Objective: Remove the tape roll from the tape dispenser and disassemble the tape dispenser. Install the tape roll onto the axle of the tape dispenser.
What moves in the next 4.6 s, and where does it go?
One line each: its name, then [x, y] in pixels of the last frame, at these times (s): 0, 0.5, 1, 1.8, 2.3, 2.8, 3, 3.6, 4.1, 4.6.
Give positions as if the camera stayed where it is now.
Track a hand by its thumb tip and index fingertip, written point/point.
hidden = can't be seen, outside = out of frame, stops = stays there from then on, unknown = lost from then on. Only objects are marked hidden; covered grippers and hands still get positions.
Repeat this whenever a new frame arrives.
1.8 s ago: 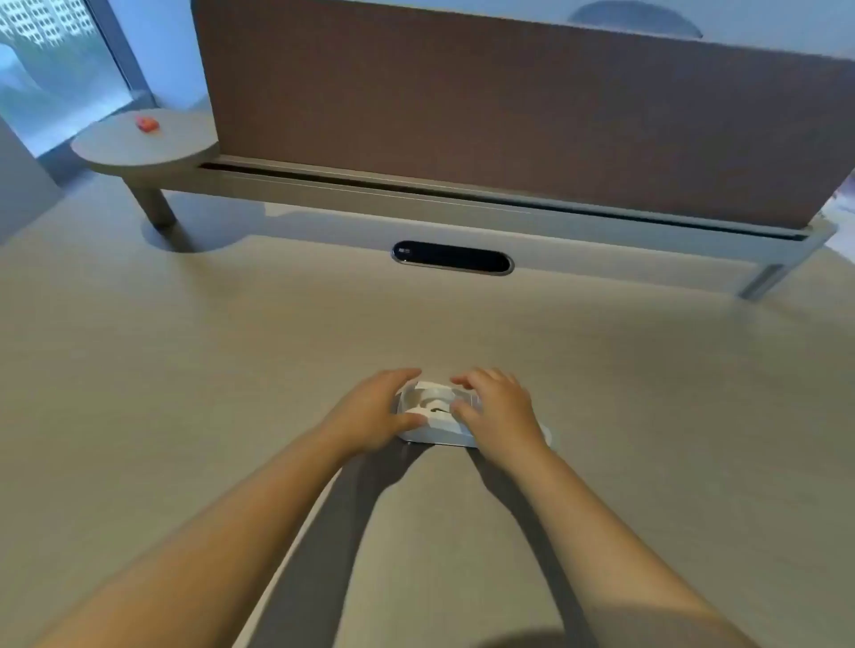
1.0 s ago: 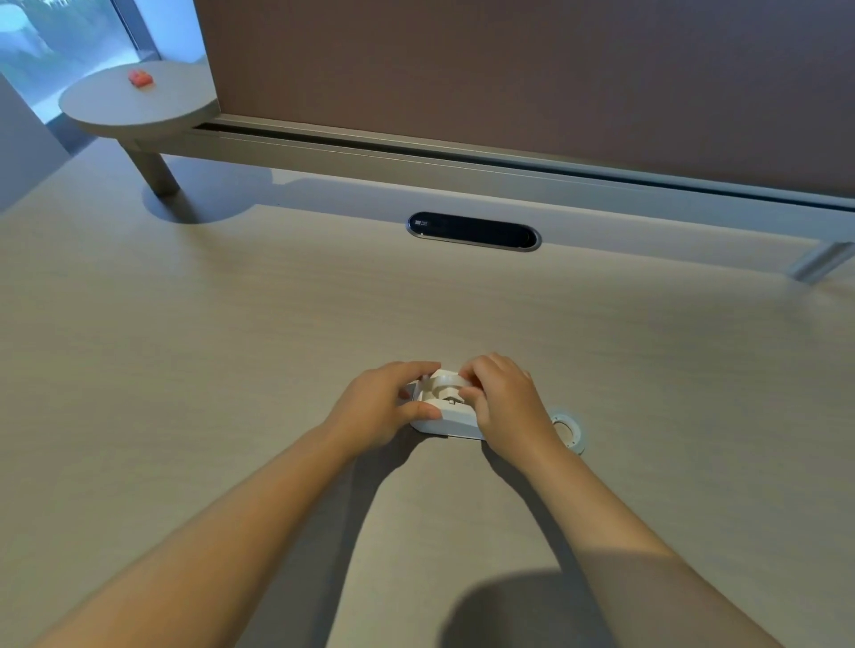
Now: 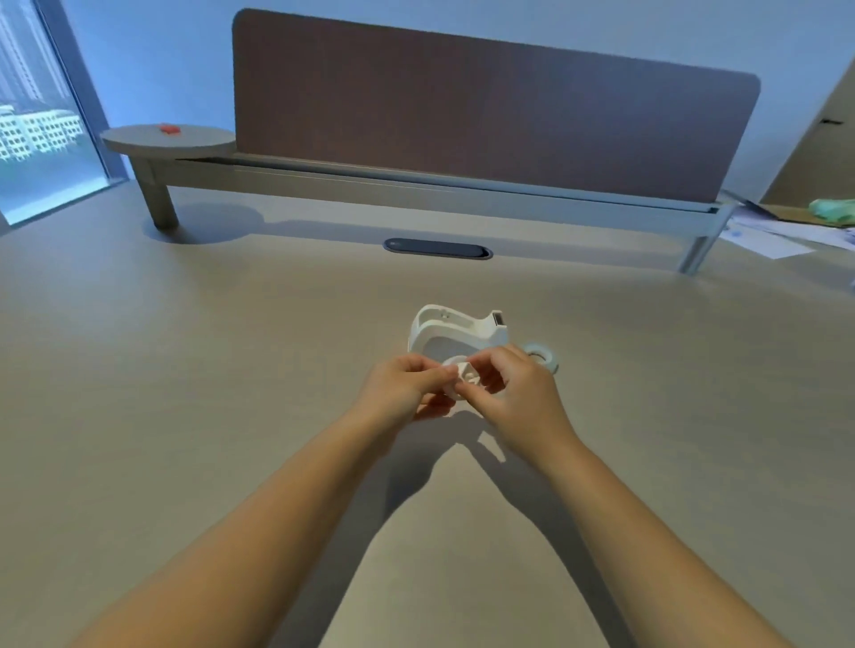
thin white tape roll: [457, 373] [484, 404] hidden hidden hidden [485, 410] stops
white square dispenser axle: [468, 375] [541, 384] [587, 382] [599, 368] [522, 362] [512, 368] [509, 369] [501, 384] [506, 373] [499, 378]
pale blue translucent tape roll: [538, 358] [538, 358] [538, 358] [550, 351] [501, 371] [502, 371] [501, 373] [496, 388] [496, 378] [494, 381]
left hand: [459, 365]/[459, 382] [476, 378]/[471, 381] [524, 361]/[521, 350] [540, 340]/[555, 354] [484, 353]/[510, 361] [484, 352]/[509, 366] [482, 355]/[505, 368] [493, 362]/[502, 380] stops
right hand: [450, 369]/[460, 365] [533, 379]/[530, 370] [574, 380]/[580, 371] [592, 360]/[597, 358] [516, 363]/[520, 347] [508, 368]/[510, 354] [509, 373]/[510, 357] [507, 390]/[500, 376] [504, 379]/[506, 368] [502, 391]/[502, 381]

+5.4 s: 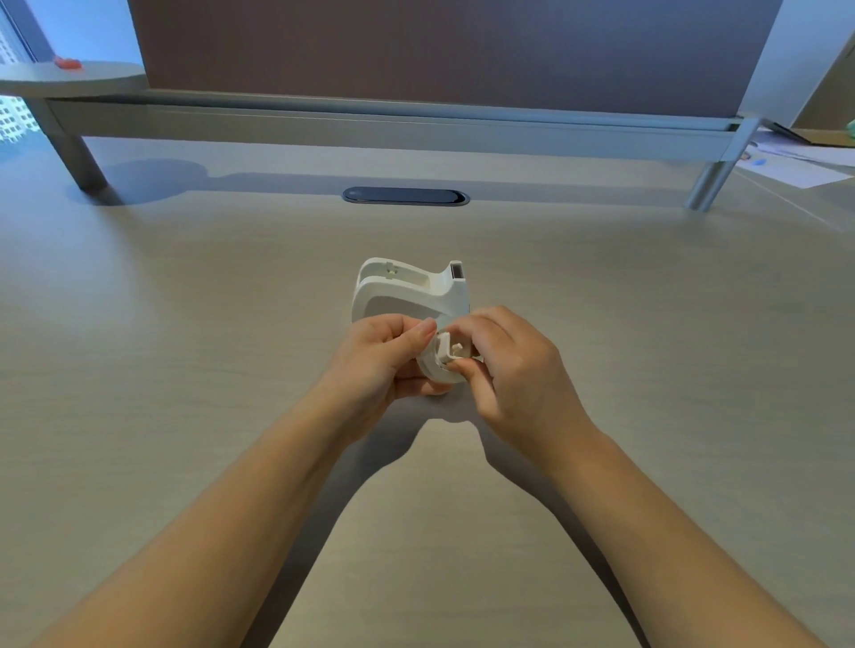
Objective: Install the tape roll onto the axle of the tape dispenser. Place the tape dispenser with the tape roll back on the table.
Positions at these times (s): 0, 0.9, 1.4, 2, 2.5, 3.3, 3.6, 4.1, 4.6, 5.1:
white square dispenser axle: [449, 350] [465, 342] [461, 344] [440, 318] [430, 333] [388, 255] [393, 266] [393, 278] stops
pale blue translucent tape roll: [444, 351] [465, 339] [463, 339] [440, 317] [429, 322] [387, 249] [392, 258] [399, 269] stops
left hand: [439, 320]/[454, 348] [470, 349]/[472, 340] [477, 341]/[476, 327] [439, 322]/[438, 302] [407, 279]/[437, 304] [384, 243]/[388, 237] [388, 252]/[393, 245] [385, 254]/[393, 248] [387, 254]/[396, 256] [382, 243]/[395, 252]
right hand: [453, 351]/[450, 338] [471, 311]/[471, 334] [466, 320]/[471, 335] [455, 320]/[452, 300] [440, 319]/[440, 314] [410, 288]/[425, 245] [406, 294]/[419, 254] [406, 293]/[416, 262] [404, 295]/[415, 268] [406, 251]/[397, 265]

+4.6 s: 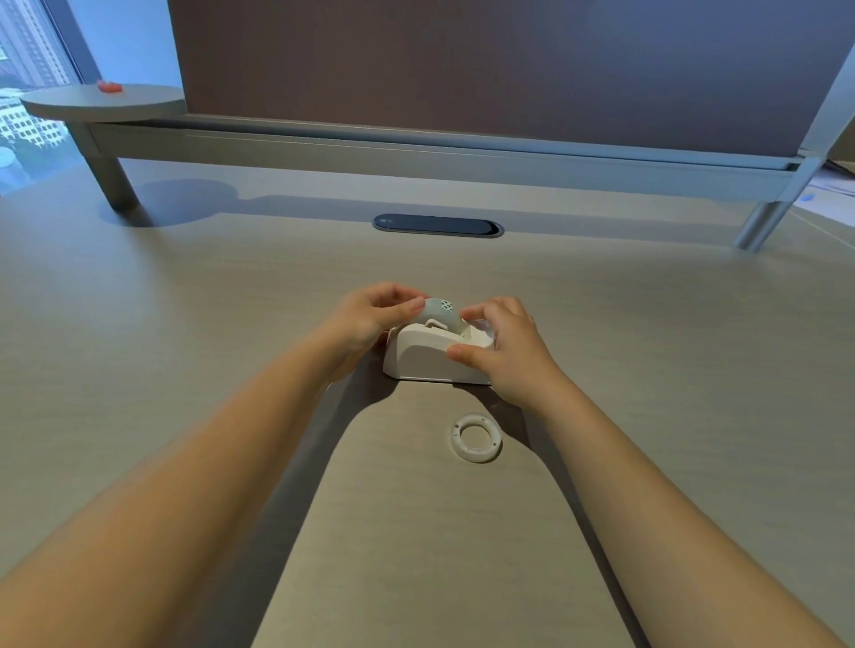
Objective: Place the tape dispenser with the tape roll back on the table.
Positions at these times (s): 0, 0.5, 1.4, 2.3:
right hand: [442, 343]/[453, 313] [446, 297]/[438, 314] [427, 290]/[467, 298] [501, 325]/[523, 324]

